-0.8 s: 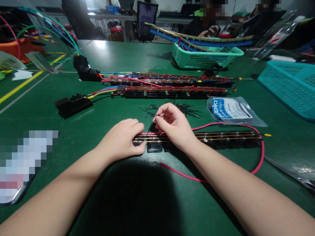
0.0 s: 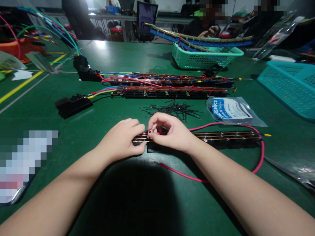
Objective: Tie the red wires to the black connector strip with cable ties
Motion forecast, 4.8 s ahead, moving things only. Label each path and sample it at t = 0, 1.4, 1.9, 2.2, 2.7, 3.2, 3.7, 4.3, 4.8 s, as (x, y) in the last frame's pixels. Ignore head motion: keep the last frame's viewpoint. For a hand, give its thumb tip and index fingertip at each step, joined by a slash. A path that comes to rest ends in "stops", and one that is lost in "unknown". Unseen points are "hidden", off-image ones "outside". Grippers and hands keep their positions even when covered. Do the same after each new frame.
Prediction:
left hand: (143, 142)/(140, 138) (144, 143)/(146, 126) (143, 143)/(146, 131) (144, 143)/(146, 131) (144, 143)/(147, 130) (143, 143)/(147, 126) (144, 143)/(146, 127) (143, 142)/(144, 129) (144, 143)/(144, 131)
right hand: (151, 137)/(150, 131) (153, 137)/(151, 135) (152, 130)/(150, 128) stops

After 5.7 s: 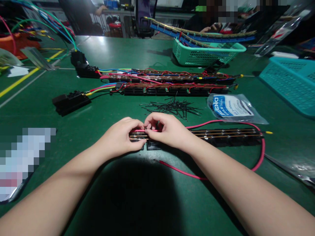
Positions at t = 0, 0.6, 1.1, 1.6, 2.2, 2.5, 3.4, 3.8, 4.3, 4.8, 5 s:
left hand: (144, 140)/(144, 133) (144, 140)/(144, 133) (143, 139)/(142, 131) (143, 133)/(142, 130) (142, 131)/(142, 128) (142, 131)/(142, 127) (143, 134)/(141, 129) (143, 143)/(139, 132) stops

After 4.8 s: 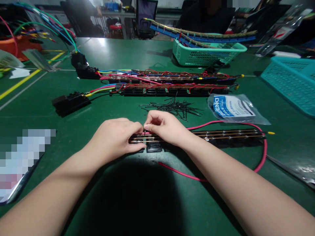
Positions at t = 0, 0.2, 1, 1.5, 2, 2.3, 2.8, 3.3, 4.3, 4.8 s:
black cable tie: (144, 129) (145, 129) (146, 128) (146, 126) (144, 123) (143, 124) (144, 124) (145, 125) (145, 124) (142, 123)
left hand: (142, 142)/(137, 134) (142, 142)/(137, 134) (142, 142)/(143, 131) (142, 142)/(142, 132) (143, 143)/(141, 132) (143, 143)/(140, 133) (142, 143)/(139, 134) (143, 142)/(143, 132) (143, 142)/(142, 134) (141, 141)/(141, 135)
right hand: (146, 126)/(148, 128) (146, 126)/(149, 128) (146, 126)/(151, 128) (147, 122)/(151, 124) (145, 129)/(146, 133) (144, 130)/(147, 135) (144, 134)/(148, 136) (145, 127)/(150, 134) (145, 126)/(147, 130) (157, 120)/(156, 124)

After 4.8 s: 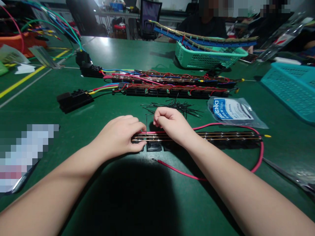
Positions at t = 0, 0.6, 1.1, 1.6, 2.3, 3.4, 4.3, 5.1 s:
thick red wire: (262, 143) (258, 144) (262, 143) (261, 144) (260, 143) (262, 143) (261, 144) (254, 142)
black cable tie: hidden hidden hidden hidden hidden (160, 119) (157, 115) (150, 112)
left hand: (142, 140)/(142, 134) (139, 138)/(140, 130) (139, 139)/(142, 132) (139, 139)/(142, 132) (140, 139)/(142, 132) (140, 139)/(143, 133) (140, 139)/(142, 133) (130, 135)/(131, 129)
right hand: (158, 119)/(157, 123) (156, 124)/(151, 127) (158, 122)/(156, 126) (169, 114)/(165, 119) (162, 122)/(154, 118) (162, 122)/(160, 125) (160, 116)/(157, 118) (153, 114)/(149, 113)

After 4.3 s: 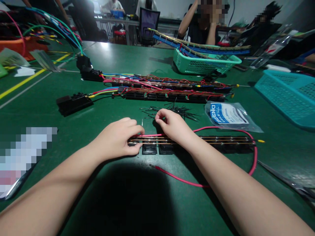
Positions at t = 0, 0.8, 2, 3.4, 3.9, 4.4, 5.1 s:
black connector strip: (201, 142) (200, 141) (194, 139) stops
thick red wire: (255, 147) (248, 146) stops
black cable tie: (142, 125) (142, 125) (142, 125) (132, 123) (132, 124) (111, 122) (111, 122)
black cable tie: (156, 119) (149, 116) (146, 127) stops
left hand: (139, 143)/(141, 136) (129, 138)/(130, 132) (131, 130)/(132, 120) (132, 127)/(132, 128) (132, 126)/(132, 127) (128, 127)/(126, 127) (127, 129)/(126, 131)
right hand: (159, 120)/(156, 121) (152, 118)/(148, 117) (148, 128)/(145, 125) (148, 129)/(145, 131) stops

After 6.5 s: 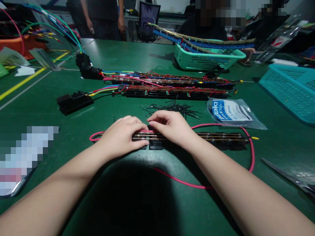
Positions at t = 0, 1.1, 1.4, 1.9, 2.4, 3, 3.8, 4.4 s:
black cable tie: (148, 123) (149, 125) (150, 124) (150, 125) (148, 129) (146, 134) stops
right hand: (151, 123)/(148, 124) (149, 122)/(152, 122) (149, 120)/(152, 120) (151, 118)/(154, 118) (147, 129)/(149, 128) (149, 138)/(148, 137) (150, 138)/(149, 138) (149, 135)/(148, 134)

